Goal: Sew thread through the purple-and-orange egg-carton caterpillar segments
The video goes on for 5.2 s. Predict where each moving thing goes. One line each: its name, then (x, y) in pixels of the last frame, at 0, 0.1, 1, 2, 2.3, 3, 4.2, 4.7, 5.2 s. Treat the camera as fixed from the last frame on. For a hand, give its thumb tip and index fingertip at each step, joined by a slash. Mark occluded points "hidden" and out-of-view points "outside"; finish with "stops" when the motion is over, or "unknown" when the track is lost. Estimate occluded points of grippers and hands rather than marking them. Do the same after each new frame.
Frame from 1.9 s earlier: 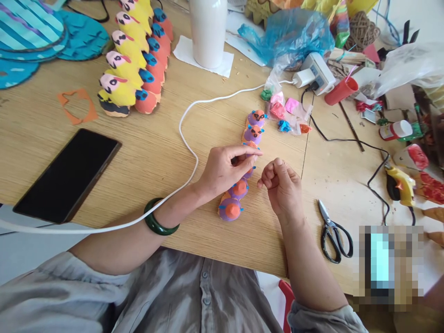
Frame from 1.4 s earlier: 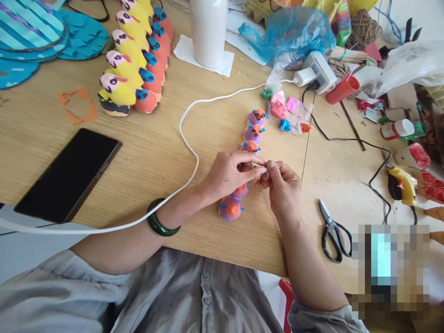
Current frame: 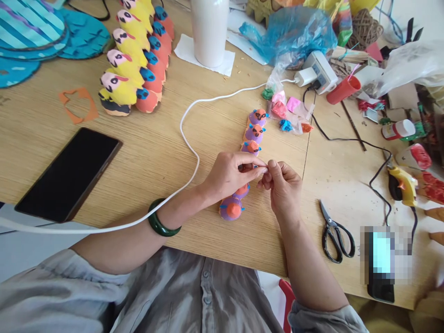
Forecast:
left hand: (264, 170)/(267, 169) (264, 168)/(268, 169) (262, 166)/(267, 161) (262, 162)/(263, 161) (261, 152)/(262, 156) (260, 154)/(262, 158) (264, 161)/(265, 162) (261, 159)/(266, 157) (261, 167)/(267, 160)
right hand: (271, 159)/(267, 178) (277, 158)/(266, 177) (270, 160)/(263, 171) (267, 161)/(261, 170) (269, 160)/(266, 168) (273, 157)/(270, 167) (274, 158)/(261, 169) (269, 160)/(266, 169) (272, 158)/(266, 171)

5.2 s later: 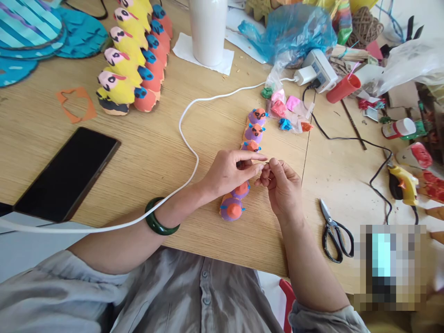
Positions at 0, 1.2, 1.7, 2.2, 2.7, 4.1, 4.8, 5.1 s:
right hand: (272, 156)/(265, 169) (266, 160)/(263, 168) (263, 162)/(260, 168) (266, 158)/(263, 168) (266, 159)/(262, 168) (264, 161)/(264, 167) (267, 159)/(265, 167) (270, 157)/(264, 167)

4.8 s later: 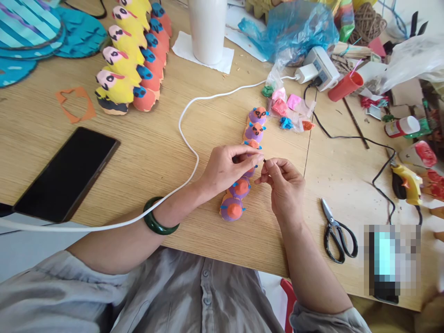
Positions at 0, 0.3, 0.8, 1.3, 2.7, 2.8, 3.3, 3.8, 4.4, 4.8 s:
left hand: (263, 156)/(262, 159) (262, 156)/(261, 160) (261, 159)/(264, 157) (265, 160)/(263, 160) (256, 142)/(255, 156) (257, 142)/(255, 156) (250, 169)/(255, 159) (251, 154)/(256, 142) (255, 149)/(258, 141) (268, 168)/(269, 168)
right hand: (267, 159)/(265, 167) (271, 157)/(264, 166) (269, 157)/(264, 167) (270, 158)/(263, 165) (275, 156)/(271, 176) (275, 156)/(271, 176) (272, 155)/(267, 169) (281, 153)/(273, 170) (280, 153)/(272, 170) (271, 158)/(265, 178)

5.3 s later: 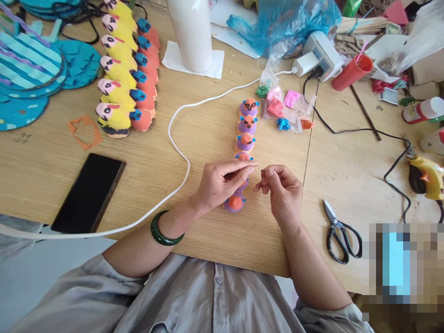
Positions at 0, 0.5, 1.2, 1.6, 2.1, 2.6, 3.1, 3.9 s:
thin black clay strand: (262, 171) (260, 172) (251, 161) (252, 160) (259, 172) stops
right hand: (266, 168)/(262, 174) (263, 169)/(261, 178) (268, 165)/(264, 175) (268, 165)/(264, 176) (264, 168)/(257, 182) (262, 169)/(259, 177) stops

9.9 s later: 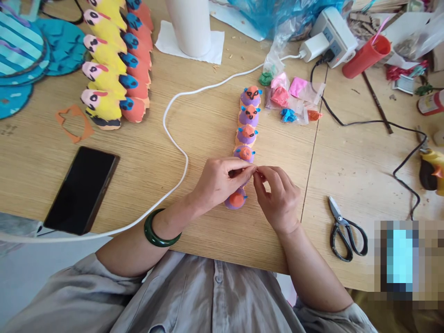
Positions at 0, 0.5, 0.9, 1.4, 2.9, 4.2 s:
left hand: (261, 167)/(255, 177) (258, 159)/(253, 173) (259, 165)/(256, 178) (257, 171)/(264, 164) (257, 168)/(258, 166) (256, 167)/(259, 166)
right hand: (256, 174)/(251, 173) (257, 168)/(255, 169) (260, 167)/(259, 174) (263, 166)/(261, 173) (258, 168)/(259, 172) (257, 168)/(258, 173)

